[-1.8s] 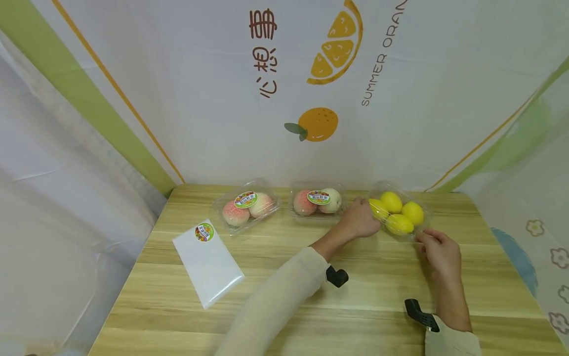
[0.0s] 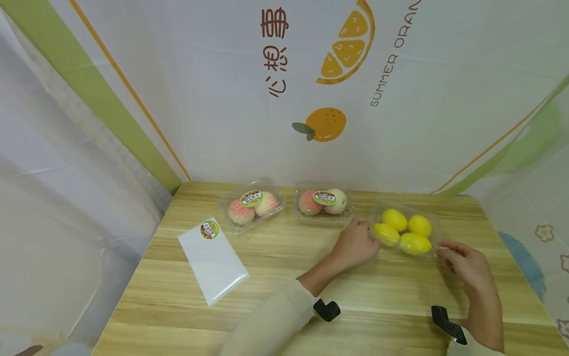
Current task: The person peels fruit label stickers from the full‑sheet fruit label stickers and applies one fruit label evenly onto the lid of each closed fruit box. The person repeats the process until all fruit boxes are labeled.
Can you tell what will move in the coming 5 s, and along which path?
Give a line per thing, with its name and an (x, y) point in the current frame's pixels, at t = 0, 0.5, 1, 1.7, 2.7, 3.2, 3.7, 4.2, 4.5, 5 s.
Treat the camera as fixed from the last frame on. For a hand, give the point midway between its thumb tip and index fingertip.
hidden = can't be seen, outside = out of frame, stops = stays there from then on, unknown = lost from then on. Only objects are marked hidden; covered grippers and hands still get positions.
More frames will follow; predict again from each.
clear plastic box of lemons: (404, 230) (403, 237) (403, 245) (397, 251) (372, 254) (355, 253) (338, 252) (325, 250) stops
left hand: (371, 234) (366, 235) (366, 240) (359, 252) (334, 255) (317, 256) (300, 254) (288, 253) (285, 253) (282, 254)
right hand: (436, 246) (436, 249) (438, 255) (433, 261) (407, 264) (388, 262) (370, 262) (356, 259) stops

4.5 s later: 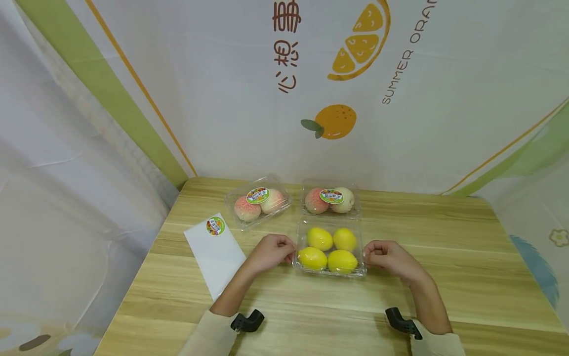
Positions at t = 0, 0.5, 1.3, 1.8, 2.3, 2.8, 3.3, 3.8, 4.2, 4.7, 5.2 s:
white sticker backing sheet: (218, 256) (218, 256) (218, 256) (218, 256) (218, 256) (218, 256) (219, 257) (219, 258) (220, 256) (227, 256) (230, 260)
left hand: (291, 252) (288, 252) (285, 254) (267, 252) (219, 239) (187, 240) (193, 246) (194, 234) (196, 238) (201, 237) (210, 239)

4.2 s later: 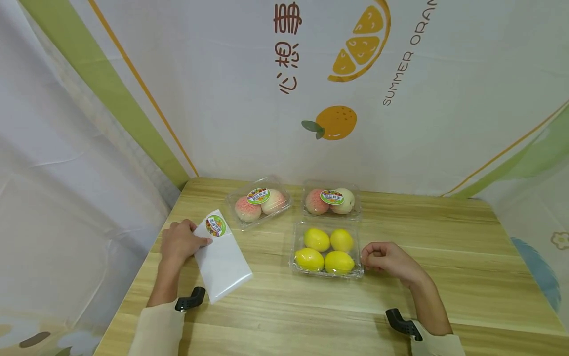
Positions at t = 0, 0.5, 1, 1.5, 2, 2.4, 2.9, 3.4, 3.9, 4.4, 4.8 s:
white sticker backing sheet: (220, 256) (227, 256) (230, 260) (241, 256) (266, 263) (286, 262) (304, 255) (312, 254) (316, 256) (317, 258) (320, 261)
oval fruit label sticker: (215, 225) (216, 228) (219, 228) (241, 234) (269, 239) (291, 237) (305, 232) (316, 232) (321, 236) (324, 238) (329, 240)
left hand: (197, 237) (202, 237) (211, 239) (233, 244) (258, 249) (278, 248) (294, 241) (305, 242) (310, 246) (312, 248) (316, 251)
right hand: (360, 261) (360, 262) (360, 261) (360, 262) (359, 261) (360, 262) (359, 261) (359, 261) (364, 252) (349, 233) (329, 234)

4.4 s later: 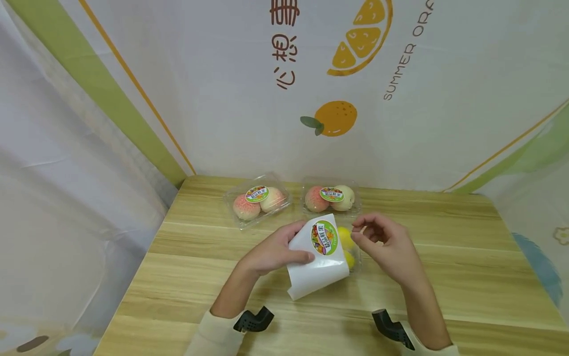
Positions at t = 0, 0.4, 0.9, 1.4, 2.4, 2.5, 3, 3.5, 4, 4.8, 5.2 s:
white sticker backing sheet: (317, 259) (321, 262) (323, 267) (322, 268) (321, 269) (322, 269) (320, 270) (319, 270) (316, 271) (313, 266) (301, 266)
oval fruit label sticker: (325, 237) (330, 240) (333, 244) (335, 246) (335, 247) (335, 247) (335, 249) (334, 252) (332, 252) (330, 247) (328, 244)
left hand: (312, 247) (316, 250) (322, 248) (321, 247) (319, 246) (319, 246) (319, 244) (319, 244) (318, 243) (315, 240) (312, 235)
right hand: (350, 232) (330, 233) (328, 235) (329, 234) (328, 236) (328, 236) (329, 238) (331, 239) (331, 240) (334, 237) (337, 235)

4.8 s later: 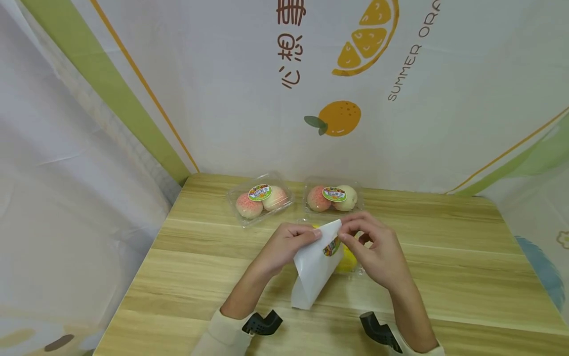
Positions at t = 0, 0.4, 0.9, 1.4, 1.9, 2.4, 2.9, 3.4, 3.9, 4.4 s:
white sticker backing sheet: (315, 265) (303, 264) (306, 269) (308, 270) (307, 263) (284, 258) (271, 254) (242, 264) (236, 259) (228, 257)
left hand: (317, 239) (314, 234) (307, 232) (303, 231) (299, 229) (287, 229) (265, 235) (221, 236) (202, 235) (199, 214)

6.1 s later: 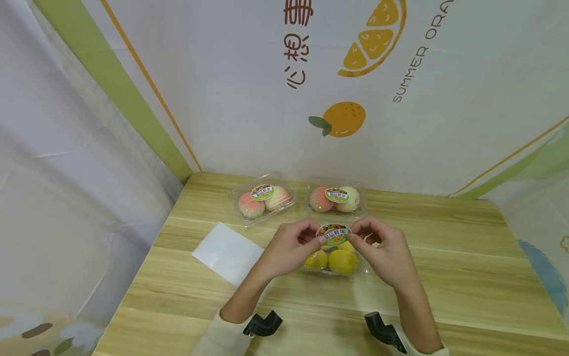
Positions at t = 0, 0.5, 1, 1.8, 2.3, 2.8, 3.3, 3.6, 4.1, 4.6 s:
left hand: (321, 242) (322, 237) (319, 235) (316, 231) (316, 232) (315, 233) (315, 236) (315, 237) (316, 240) (317, 242)
right hand: (346, 235) (347, 236) (343, 232) (343, 236) (343, 238) (343, 238) (343, 239) (342, 241) (340, 242) (339, 245)

